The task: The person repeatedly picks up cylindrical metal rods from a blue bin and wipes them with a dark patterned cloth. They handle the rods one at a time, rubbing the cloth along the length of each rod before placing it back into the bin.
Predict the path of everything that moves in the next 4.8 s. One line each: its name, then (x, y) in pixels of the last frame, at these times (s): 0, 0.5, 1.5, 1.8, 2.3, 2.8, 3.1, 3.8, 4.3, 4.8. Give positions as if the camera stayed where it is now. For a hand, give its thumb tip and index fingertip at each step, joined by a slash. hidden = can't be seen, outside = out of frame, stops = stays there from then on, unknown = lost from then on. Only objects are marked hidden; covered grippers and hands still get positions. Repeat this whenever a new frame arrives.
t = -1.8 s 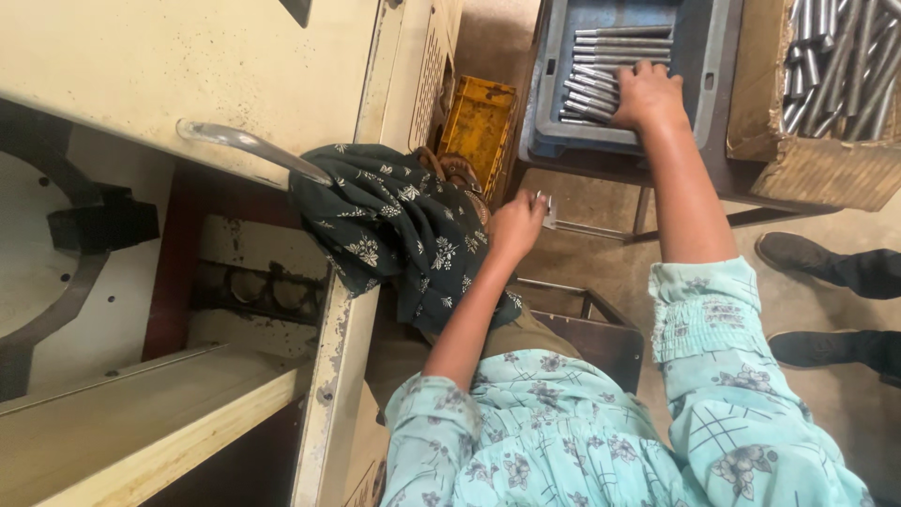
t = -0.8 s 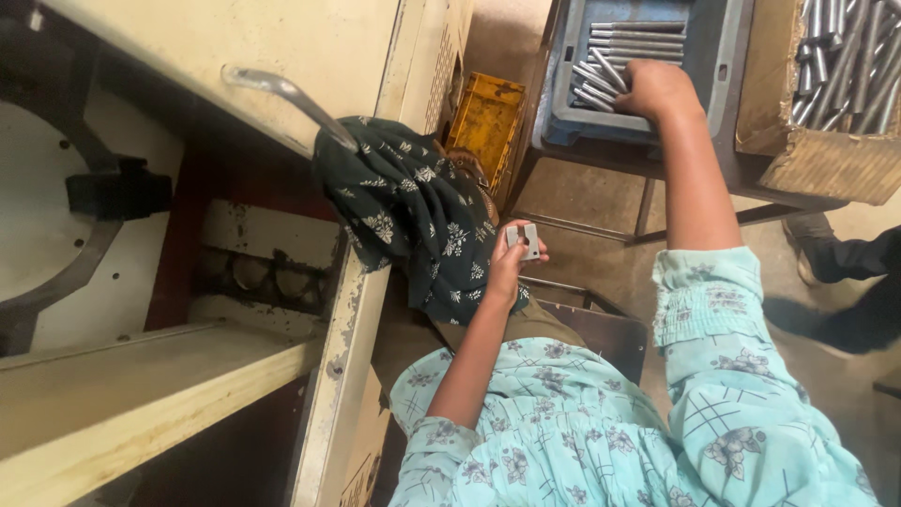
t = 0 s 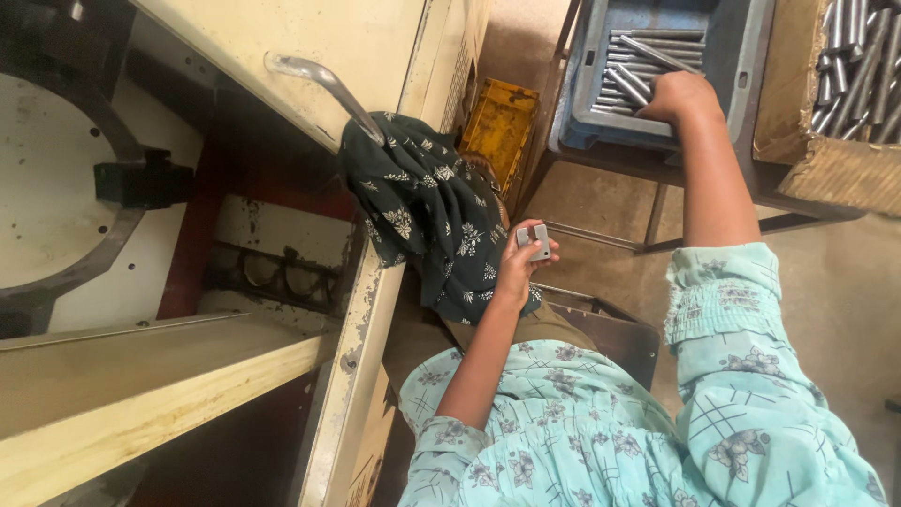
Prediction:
small grey metal gauge block: (534, 242) (513, 246) (516, 269) (516, 271) (507, 271) (504, 271) (506, 274) (510, 272) stops
pair of steel rods: (632, 86) (633, 129) (540, 263) (547, 265) (552, 262) (536, 266) (534, 266) (552, 279) (543, 288) (549, 291)
left hand: (537, 243)/(538, 224) (524, 246)/(527, 233) (551, 273)/(523, 257) (554, 279)/(527, 256) (535, 280)/(519, 256) (535, 280)/(514, 254) (540, 275)/(515, 256) (534, 285)/(525, 258) (542, 286)/(524, 260) (538, 284)/(528, 267)
right hand: (641, 118)/(656, 100) (636, 154)/(631, 158) (542, 276)/(544, 271) (547, 275)/(554, 276) (556, 280)/(561, 275) (544, 278)/(543, 273) (539, 276)/(536, 269) (570, 275)/(569, 298) (546, 288)/(549, 295) (550, 297)/(556, 309)

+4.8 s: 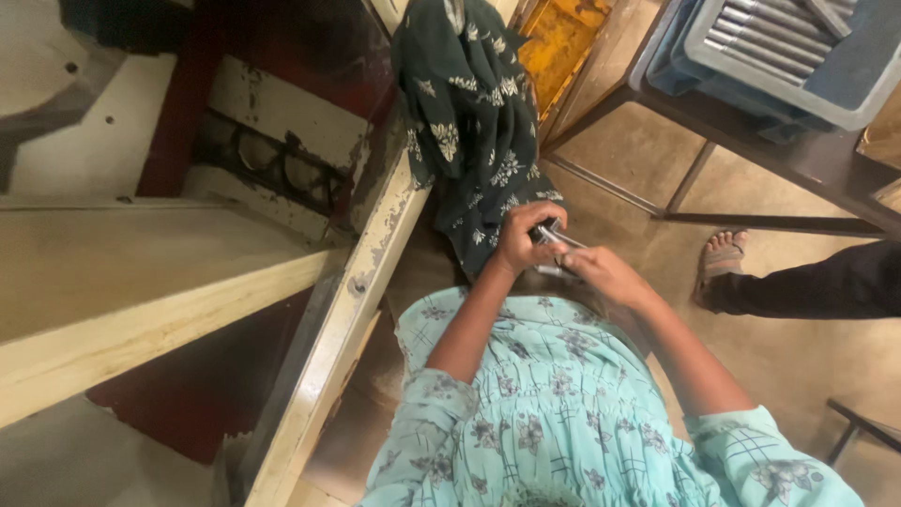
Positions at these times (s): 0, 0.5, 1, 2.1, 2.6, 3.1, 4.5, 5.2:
small grey metal gauge block: (543, 231) (548, 222) (546, 224) (529, 223) (529, 228) (523, 217) (508, 222) (515, 224)
pair of steel rods: (565, 253) (578, 250) (566, 225) (534, 250) (528, 260) (545, 226) (515, 251) (523, 258)
left hand: (569, 247)/(558, 225) (571, 238)/(559, 215) (563, 238)/(553, 218) (540, 235)/(538, 220) (538, 239)/(538, 226) (532, 230)/(531, 216) (524, 233)/(517, 221) (523, 239)/(520, 225)
right hand: (564, 261)/(565, 274) (582, 264)/(580, 257) (569, 238)/(573, 236) (550, 245)/(542, 266) (533, 265)/(538, 281) (543, 235)/(545, 247) (524, 250)/(522, 268) (538, 263)/(537, 281)

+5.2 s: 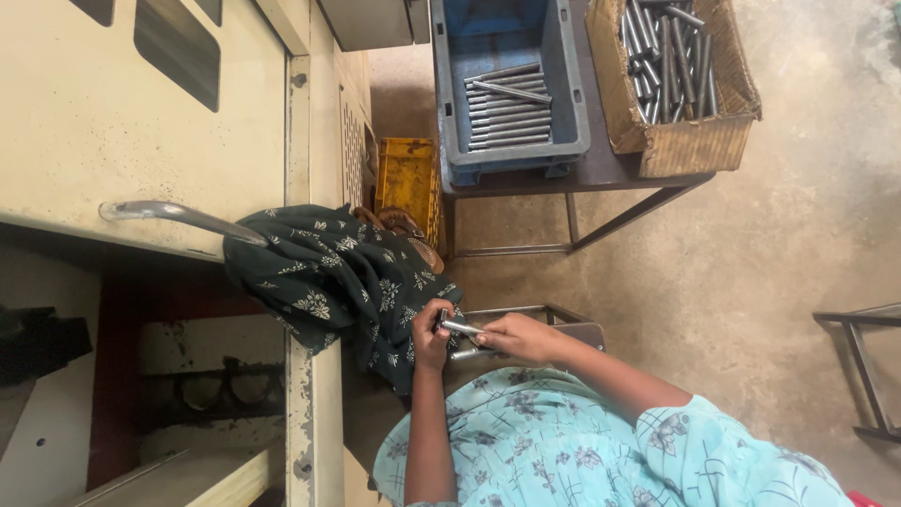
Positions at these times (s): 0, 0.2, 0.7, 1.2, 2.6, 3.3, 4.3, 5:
left hand: (447, 333)/(450, 317) (449, 335)/(453, 319) (443, 333)/(449, 319) (457, 332)/(451, 316) (433, 335)/(442, 319) (443, 340)/(447, 324) (456, 343)/(462, 328) (419, 340)/(442, 325)
right hand: (480, 339)/(493, 352) (471, 342)/(488, 359) (481, 355)/(495, 359) (470, 337)/(481, 333) (467, 339)/(482, 364) (470, 340)/(484, 361) (484, 361)/(496, 374) (461, 341)/(468, 341)

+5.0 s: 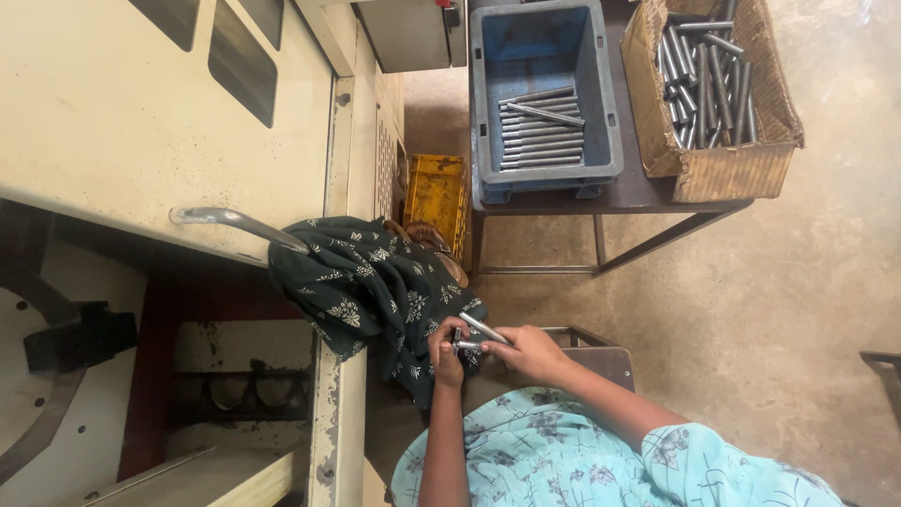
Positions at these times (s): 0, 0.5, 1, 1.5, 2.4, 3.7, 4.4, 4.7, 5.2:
pair of steel rods: (484, 337) (485, 338) (482, 337) (494, 333) (485, 328) (484, 364) (472, 356) (470, 334) (470, 338)
left hand: (444, 347)/(465, 334) (451, 347)/(467, 334) (455, 344)/(467, 334) (469, 339)/(470, 332) (463, 341)/(466, 333) (463, 346)/(474, 337) (447, 354)/(460, 339) (441, 351)/(455, 335) (449, 347)/(457, 334)
right hand: (484, 350)/(491, 351) (488, 350)/(498, 350) (484, 348)/(493, 351) (492, 345)/(496, 354) (492, 338)/(504, 351) (488, 365)/(501, 375) (480, 360)/(490, 369) (475, 345)/(483, 347) (472, 350)/(485, 350)

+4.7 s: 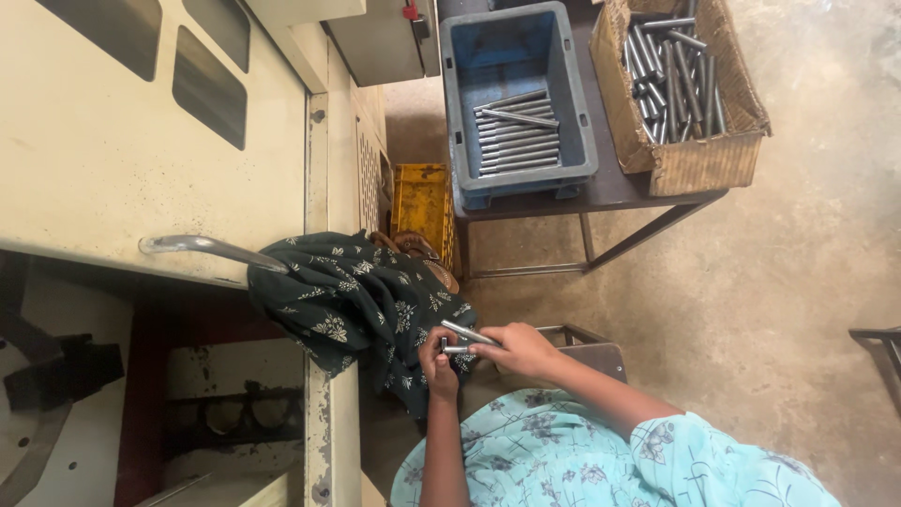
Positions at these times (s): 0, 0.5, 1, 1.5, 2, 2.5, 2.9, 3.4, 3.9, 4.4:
left hand: (440, 358)/(454, 342) (447, 354)/(455, 340) (439, 353)/(450, 343) (440, 350)/(452, 339) (440, 358)/(451, 344) (444, 345)/(451, 338) (446, 342)/(451, 335) (449, 340)/(452, 334) (449, 340)/(452, 334) (435, 353)/(450, 337)

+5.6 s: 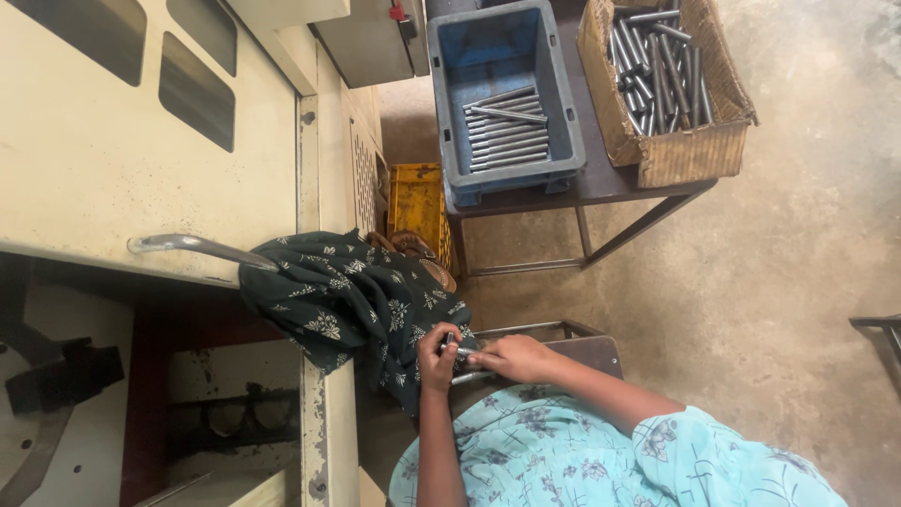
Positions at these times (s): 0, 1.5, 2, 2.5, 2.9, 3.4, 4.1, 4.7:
small grey metal gauge block: (448, 342) (452, 335) (449, 337) (447, 334) (448, 332) (450, 335) (460, 330) (458, 326)
pair of steel rods: (474, 363) (473, 335) (470, 334) (467, 332) (467, 330) (469, 333) (492, 344) (491, 339)
left hand: (456, 344)/(457, 340) (451, 346)/(457, 333) (454, 347)/(458, 329) (452, 338)/(455, 326) (447, 344)/(455, 329) (447, 342)/(456, 329) (467, 335)/(472, 323) (472, 324)/(468, 319)
right hand: (473, 363)/(485, 366) (476, 353)/(488, 349) (472, 346)/(479, 344) (469, 346)/(482, 340) (469, 347)/(481, 349) (471, 347)/(483, 349) (495, 340)/(506, 362) (488, 340)/(508, 342)

